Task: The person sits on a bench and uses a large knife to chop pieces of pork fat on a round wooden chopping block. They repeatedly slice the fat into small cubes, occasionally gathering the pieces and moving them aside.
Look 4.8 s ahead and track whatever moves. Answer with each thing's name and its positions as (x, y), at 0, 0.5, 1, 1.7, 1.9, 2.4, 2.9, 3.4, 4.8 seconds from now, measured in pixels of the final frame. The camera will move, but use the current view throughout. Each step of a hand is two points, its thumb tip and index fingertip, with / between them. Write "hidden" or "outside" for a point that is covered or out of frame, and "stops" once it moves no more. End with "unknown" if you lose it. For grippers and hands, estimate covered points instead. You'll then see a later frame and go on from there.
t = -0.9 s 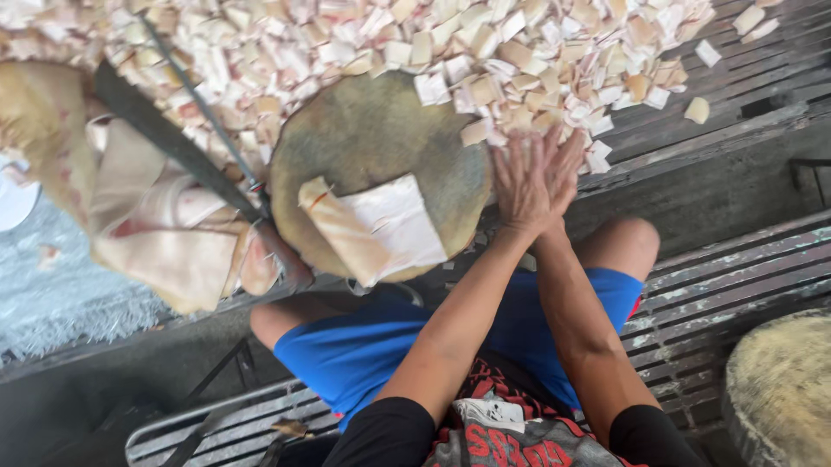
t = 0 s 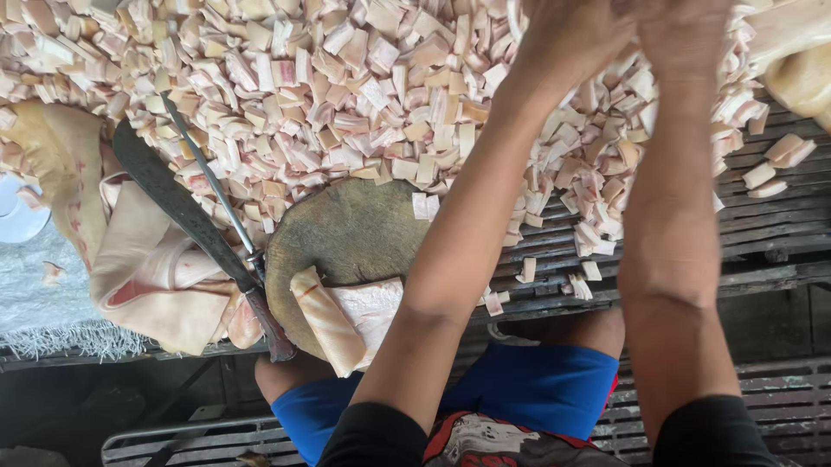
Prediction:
large knife with wooden handle: (201, 228) (201, 228) (201, 228) (201, 228) (201, 228) (201, 228) (276, 262) (217, 327) (345, 427)
steel sharpening rod: (214, 184) (214, 184) (214, 184) (214, 184) (214, 184) (214, 184) (214, 184) (229, 220) (315, 367)
heap of pork fat cubes: (584, 130) (585, 148) (580, 148) (547, 148) (539, 148) (583, 143) stops
left hand: (631, 17)/outside (520, 274)/(541, 229) (519, 194)/(540, 175) (484, 224)/(488, 201) (475, 227)/(480, 215) (329, 292)/(329, 277) (304, 308)/(303, 299) (261, 255)/(260, 254) (307, 451)/(307, 435)

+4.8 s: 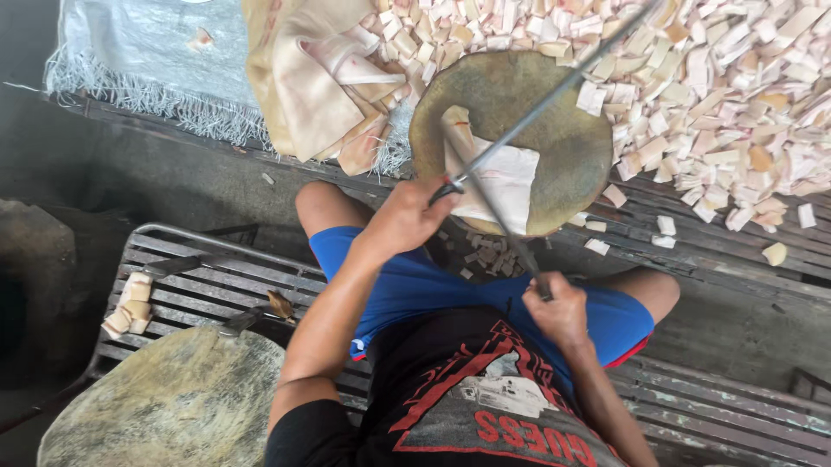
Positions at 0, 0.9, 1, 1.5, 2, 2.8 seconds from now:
large knife with wooden handle: (491, 208) (583, 169) (670, 138) (479, 170) (820, 223) (533, 114)
steel sharpening rod: (545, 101) (673, 94) (661, 114) (569, 120) (696, 166) (407, 49)
left hand: (464, 203)/(462, 195) (528, 193)/(526, 183) (509, 196)/(507, 186) (476, 201)/(470, 200) (509, 231)/(509, 219) (409, 114)/(393, 106)
right hand: (534, 272)/(542, 267) (551, 273)/(555, 277) (583, 274)/(588, 274) (541, 250)/(554, 242) (744, 219)/(753, 216) (518, 220)/(516, 224)

